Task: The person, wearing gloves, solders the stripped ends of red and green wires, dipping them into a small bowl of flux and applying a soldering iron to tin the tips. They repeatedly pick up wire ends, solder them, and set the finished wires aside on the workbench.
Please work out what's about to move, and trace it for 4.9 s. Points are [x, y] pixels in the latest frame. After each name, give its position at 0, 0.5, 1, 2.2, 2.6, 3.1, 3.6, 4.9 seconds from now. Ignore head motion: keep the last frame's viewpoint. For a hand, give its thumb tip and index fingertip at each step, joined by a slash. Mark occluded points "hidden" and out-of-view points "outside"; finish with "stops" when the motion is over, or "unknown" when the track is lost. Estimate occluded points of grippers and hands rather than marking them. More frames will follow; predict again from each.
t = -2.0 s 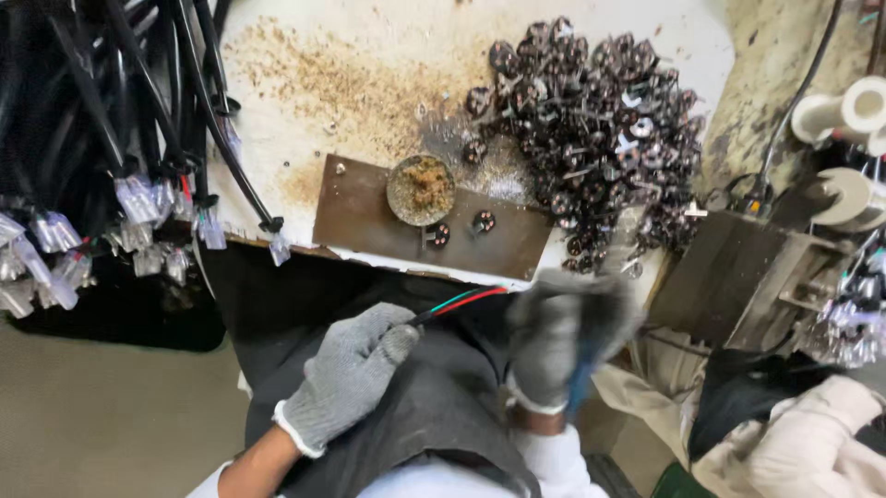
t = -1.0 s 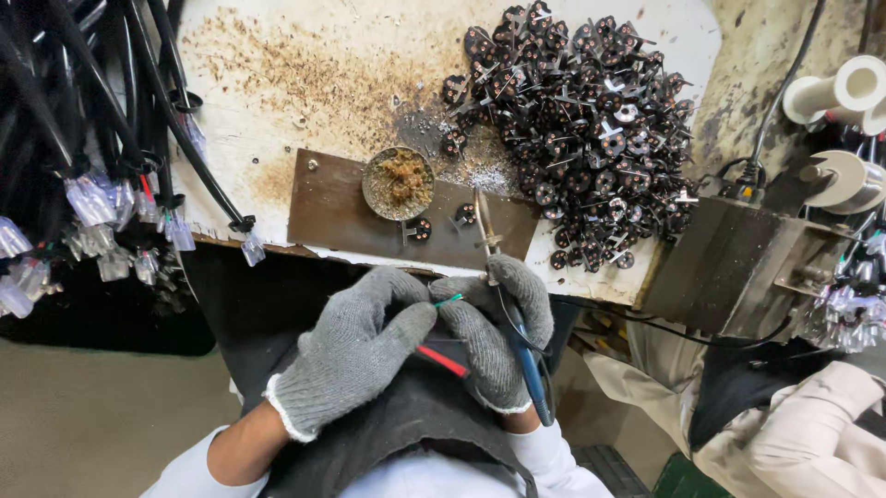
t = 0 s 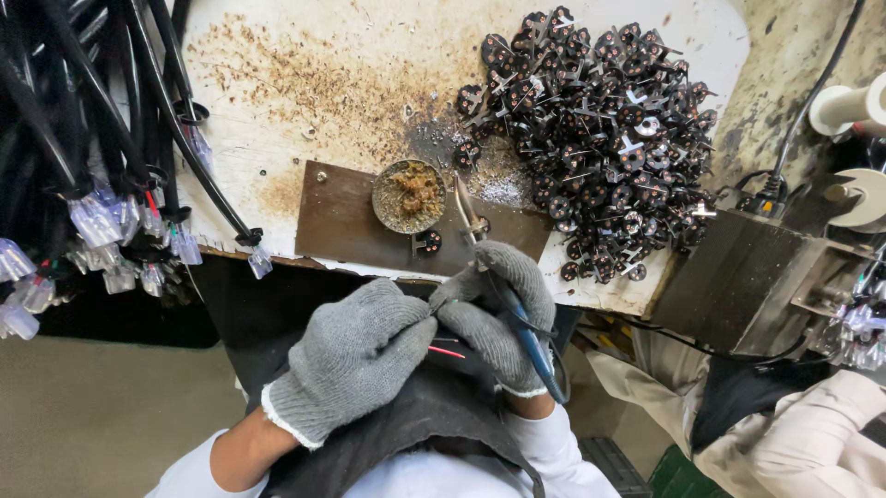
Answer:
blue-handled soldering iron: [507, 297] [520, 340] [481, 360] [411, 403] [437, 387] [450, 356] [412, 377] [423, 375]
black cable with red and green wires: [426, 326] [416, 290] [379, 339] [319, 352] [328, 341] [332, 307] [314, 311] [295, 348]
left hand: [429, 328]/[427, 313] [431, 286]/[421, 284] [385, 340]/[380, 332] [334, 352]/[324, 349] [338, 343]/[328, 338] [348, 313]/[334, 307] [325, 322]/[308, 318] [305, 356]/[287, 351]
right hand: [449, 315]/[489, 255] [474, 313]/[484, 307] [439, 336]/[457, 333] [385, 391]/[394, 367] [399, 371]/[407, 352] [409, 343]/[411, 335] [379, 363]/[389, 345] [388, 370]/[387, 354]

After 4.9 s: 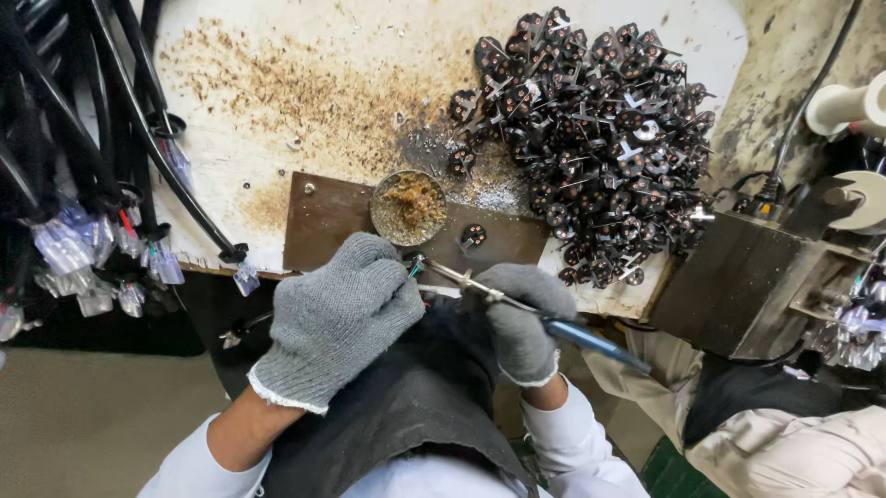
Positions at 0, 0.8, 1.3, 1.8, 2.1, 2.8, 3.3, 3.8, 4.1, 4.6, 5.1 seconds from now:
blue-handled soldering iron: [529, 311] [513, 288] [523, 315] [531, 341] [583, 322] [596, 277] [595, 257] [659, 170] [609, 206] [518, 264] [517, 250]
black cable with red and green wires: [404, 281] [417, 237] [433, 282] [458, 301] [496, 324] [498, 286] [498, 258] [504, 194] [455, 123] [438, 224] [463, 204]
small black contact disc: [413, 263] [429, 229] [445, 263] [468, 261] [490, 280] [505, 264] [498, 214] [502, 174] [483, 166] [478, 205] [477, 195]
left hand: [415, 290]/[398, 284] [431, 254]/[411, 245] [445, 296]/[422, 291] [467, 331]/[480, 297] [495, 339]/[491, 319] [500, 291]/[497, 283] [515, 276]/[507, 252] [517, 214]/[509, 198] [465, 138]/[451, 141] [463, 212]/[452, 201] [471, 210]/[467, 185]
right hand: [492, 308]/[484, 295] [487, 275]/[489, 257] [510, 296]/[519, 272] [510, 339]/[530, 322] [506, 339]/[575, 292] [518, 318]/[599, 237] [519, 272]/[594, 213] [585, 186]/[666, 124] [545, 209]/[627, 177] [455, 256]/[492, 238] [463, 226]/[493, 212]

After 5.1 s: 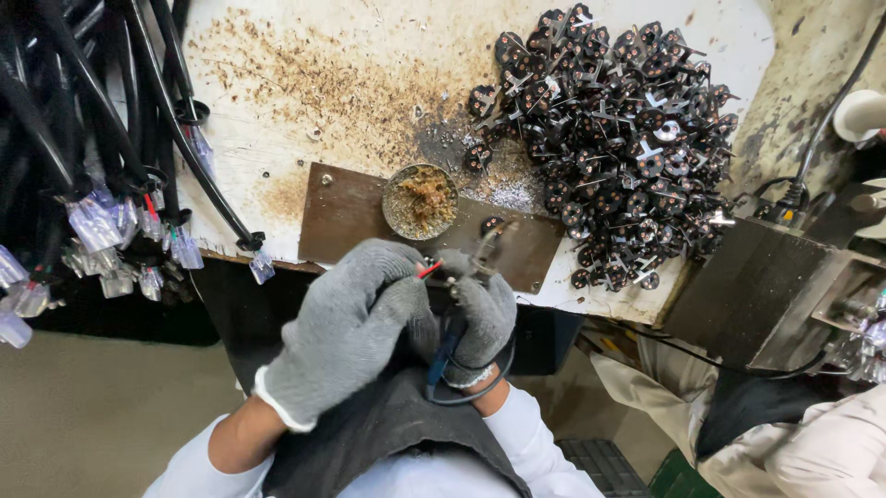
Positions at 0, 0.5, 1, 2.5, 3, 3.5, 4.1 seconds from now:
blue-handled soldering iron: [460, 307] [473, 296] [506, 314] [480, 337] [441, 353] [442, 359] [501, 363]
black cable with red and green wires: [408, 281] [400, 272] [389, 259] [360, 283] [342, 305] [348, 304] [347, 313]
small black contact disc: [426, 267] [427, 245] [405, 232] [379, 253] [359, 274] [364, 277] [365, 283]
left hand: [413, 286]/[413, 266] [420, 270]/[411, 260] [407, 257]/[395, 254] [379, 290]/[362, 278] [363, 304]/[345, 299] [371, 309]/[356, 288] [368, 315]/[346, 306]
right hand: [420, 284]/[440, 278] [437, 268]/[471, 266] [469, 300]/[466, 287] [442, 317]/[445, 304] [405, 351]/[419, 325] [402, 358]/[418, 329] [488, 353]/[489, 333]

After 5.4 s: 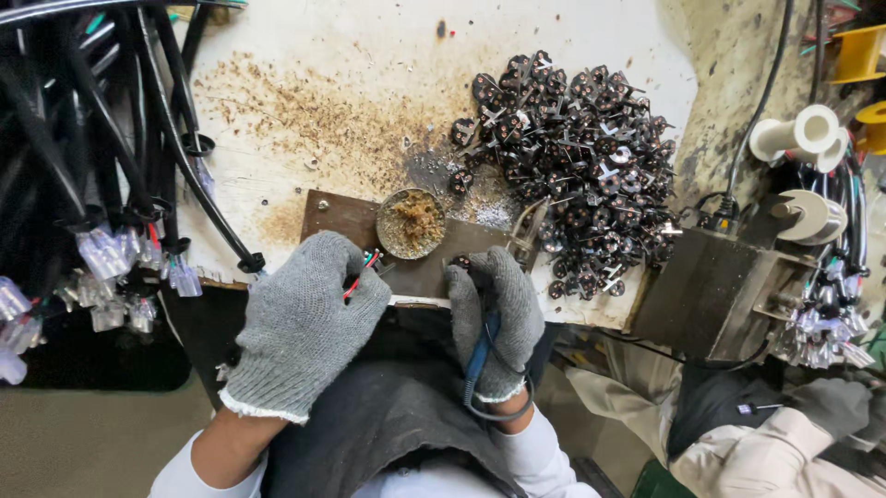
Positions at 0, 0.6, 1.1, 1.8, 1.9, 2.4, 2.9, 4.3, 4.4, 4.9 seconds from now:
blue-handled soldering iron: [498, 302] [514, 292] [501, 300] [508, 314] [516, 312] [539, 304] [478, 337] [520, 295] [537, 297] [495, 310]
black cable with red and green wires: [352, 288] [371, 279] [386, 294] [386, 299] [392, 300] [386, 295] [364, 314] hidden hidden hidden
black cable with red and green wires: [184, 159] [184, 159] [184, 159] [184, 159] [184, 159] [184, 159] [184, 159] [234, 96] [236, 92] [408, 312]
small black contact disc: [371, 257] [388, 257] [407, 271] [410, 270] [413, 270] [412, 266] [393, 283] hidden hidden hidden
small black contact disc: [461, 263] [447, 256] [461, 278] [437, 270] stops
small black contact disc: hidden hidden hidden hidden hidden [492, 271] hidden [459, 234] stops
left hand: [375, 278]/[354, 268] [387, 277]/[383, 217] [406, 285]/[391, 235] [406, 286]/[393, 272] [411, 286]/[397, 277] [410, 275]/[395, 268] [383, 303]/[367, 288] [259, 162]/[251, 137] [268, 158]/[258, 128] [378, 338]/[399, 299]
right hand: [457, 279]/[491, 257] [495, 251]/[497, 236] [453, 278]/[485, 254] [488, 277]/[497, 262] [495, 282]/[505, 266] [505, 282]/[543, 265] [456, 309]/[460, 287] [506, 269]/[522, 251] [524, 285]/[538, 265] [452, 301]/[483, 268]

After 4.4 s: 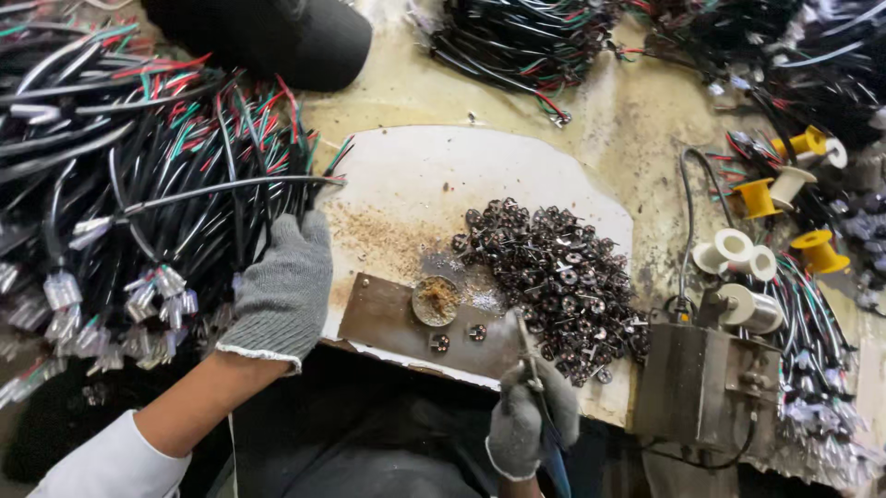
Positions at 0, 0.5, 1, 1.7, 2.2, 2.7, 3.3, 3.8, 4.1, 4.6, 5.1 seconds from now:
blue-handled soldering iron: [540, 394] [496, 403] [468, 423] [476, 415] [476, 409] [481, 405] [486, 377] [483, 367] [476, 368] [465, 370] [486, 394]
black cable with red and green wires: [298, 221] [412, 411] [407, 415] [412, 423] [414, 422] [409, 405] [395, 333] [392, 332] [398, 319] [382, 354] [392, 354]
left hand: [309, 259]/[307, 238] [377, 428]/[402, 388] [410, 421]/[410, 420] [416, 410]/[421, 426] [416, 414]/[427, 404] [417, 403]/[413, 393] [411, 318]/[403, 319] [410, 312]/[401, 312] [419, 302]/[411, 304] [402, 336]/[395, 330] [405, 337]/[402, 328]
right hand: [526, 382]/[537, 360] [453, 394]/[483, 360] [428, 428]/[459, 384] [442, 417]/[475, 369] [433, 420]/[471, 367] [440, 395]/[476, 353] [454, 362]/[485, 337] [449, 358]/[478, 331] [446, 353]/[470, 329] [440, 351]/[454, 334] [450, 383]/[455, 381]

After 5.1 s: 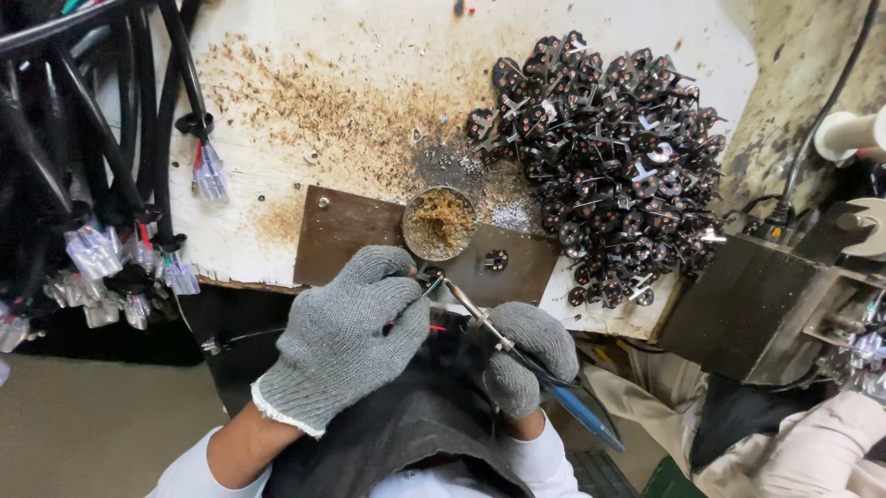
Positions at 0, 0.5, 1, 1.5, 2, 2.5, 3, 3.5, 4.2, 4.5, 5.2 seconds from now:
blue-handled soldering iron: [521, 357] [482, 372] [482, 371] [481, 372] [510, 354] [462, 366] [468, 367] [594, 380] [527, 321] [535, 355] [483, 400]
black cable with red and green wires: [401, 314] [394, 317] [400, 312] [395, 311] [397, 305] [385, 308] [391, 303] [392, 312] [400, 298] [404, 312] [405, 341]
small black contact disc: [431, 277] [431, 277] [431, 277] [431, 277] [431, 277] [431, 277] [431, 277] [427, 276] [424, 280] [432, 289] [416, 299]
left hand: [422, 309]/[416, 295] [414, 306]/[411, 293] [418, 300]/[412, 284] [415, 298]/[410, 283] [411, 302]/[407, 288] [400, 304]/[396, 289] [403, 305]/[401, 290] [409, 313]/[399, 304] [410, 304]/[400, 292] [413, 329]/[401, 315] [408, 366]/[417, 343]
right hand: [478, 348]/[478, 327] [456, 376]/[473, 337] [452, 371]/[471, 339] [449, 364]/[466, 337] [467, 339]/[469, 321] [437, 372]/[457, 332] [444, 355]/[443, 331] [577, 357]/[581, 353] [504, 337]/[548, 308] [494, 371]/[534, 327] [445, 388]/[460, 375]

